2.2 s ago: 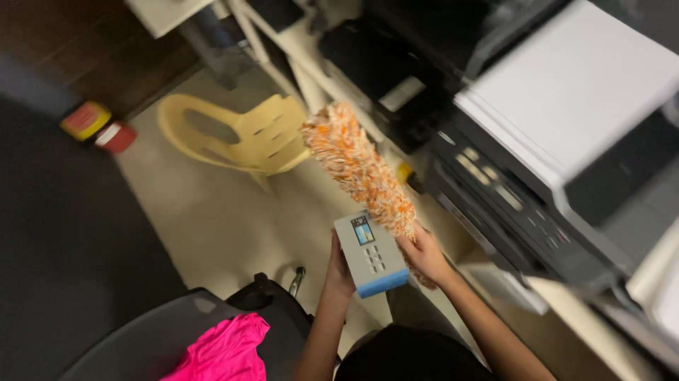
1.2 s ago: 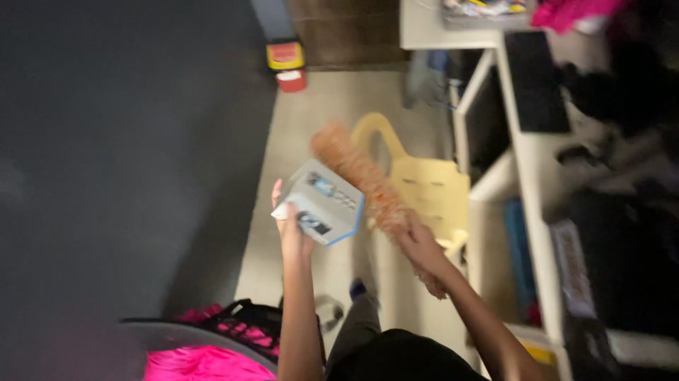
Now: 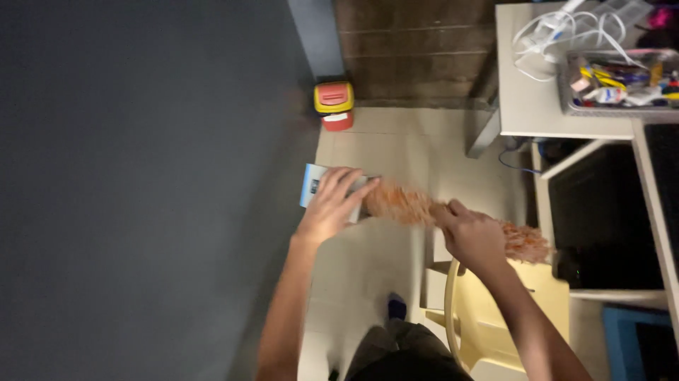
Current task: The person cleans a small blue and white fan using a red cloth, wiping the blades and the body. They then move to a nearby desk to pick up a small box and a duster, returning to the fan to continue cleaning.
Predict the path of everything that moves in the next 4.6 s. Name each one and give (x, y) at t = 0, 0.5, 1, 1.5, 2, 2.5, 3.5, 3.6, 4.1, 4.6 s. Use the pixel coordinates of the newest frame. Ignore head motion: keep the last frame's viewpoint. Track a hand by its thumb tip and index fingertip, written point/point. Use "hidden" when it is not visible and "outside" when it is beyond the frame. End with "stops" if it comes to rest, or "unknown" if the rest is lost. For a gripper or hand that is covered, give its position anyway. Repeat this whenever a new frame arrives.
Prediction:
small grey and blue cardboard box: (331, 193) (351, 192) (382, 100) (464, 123) (516, 113) (539, 62) (537, 43) stops
orange and white fluffy duster: (446, 217) (437, 188) (431, 155) (544, 131) (585, 105) (560, 93) (626, 101) (632, 104) (671, 118) (667, 137)
pink and white power strip: (582, 84) (582, 84) (582, 84) (582, 84) (582, 84) hidden hidden hidden hidden (620, 63)
left hand: (364, 219)/(377, 179) (363, 195)/(388, 151) (384, 131)/(419, 102) (497, 95)/(492, 93) (526, 69)/(526, 89) (537, 56)/(561, 26) (579, 66)/(590, 62) (583, 67)/(591, 66) (574, 77)/(589, 73) (633, 48)/(641, 37)
right hand: (442, 227)/(429, 211) (431, 196)/(420, 180) (427, 157)/(428, 148) (538, 159)/(543, 160) (570, 129)/(577, 132) (544, 116)/(548, 119) (588, 113)/(591, 122) (594, 117)/(599, 125) (638, 131)/(640, 137) (638, 149)/(637, 156)

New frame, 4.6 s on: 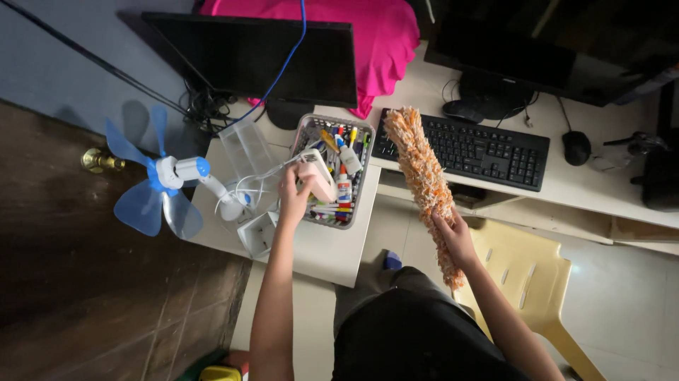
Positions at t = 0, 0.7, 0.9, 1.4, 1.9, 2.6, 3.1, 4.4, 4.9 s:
small grey and blue cardboard box: (259, 234) (259, 234) (259, 234) (259, 234) (259, 234) (276, 239) (412, 210) (587, 171) (587, 171)
orange and white fluffy duster: (428, 190) (401, 201) (381, 195) (346, 201) (334, 182) (337, 177) stops
pink and white power strip: (317, 177) (330, 197) (345, 197) (329, 232) (313, 196) (298, 191) stops
left hand: (315, 180)/(302, 166) (313, 179)/(304, 171) (337, 184)/(327, 173) (315, 209)/(309, 202) (294, 178)/(289, 173) (250, 229)/(253, 220) (400, 194)/(405, 180) (429, 176)/(428, 167) (268, 171)/(267, 167)
right hand: (435, 216)/(434, 209) (412, 223)/(419, 211) (388, 217)/(387, 209) (351, 221)/(353, 207) (333, 212)/(346, 192) (276, 265)/(286, 224) (411, 239)/(450, 198) (410, 197)/(414, 180) (333, 203)/(342, 165)

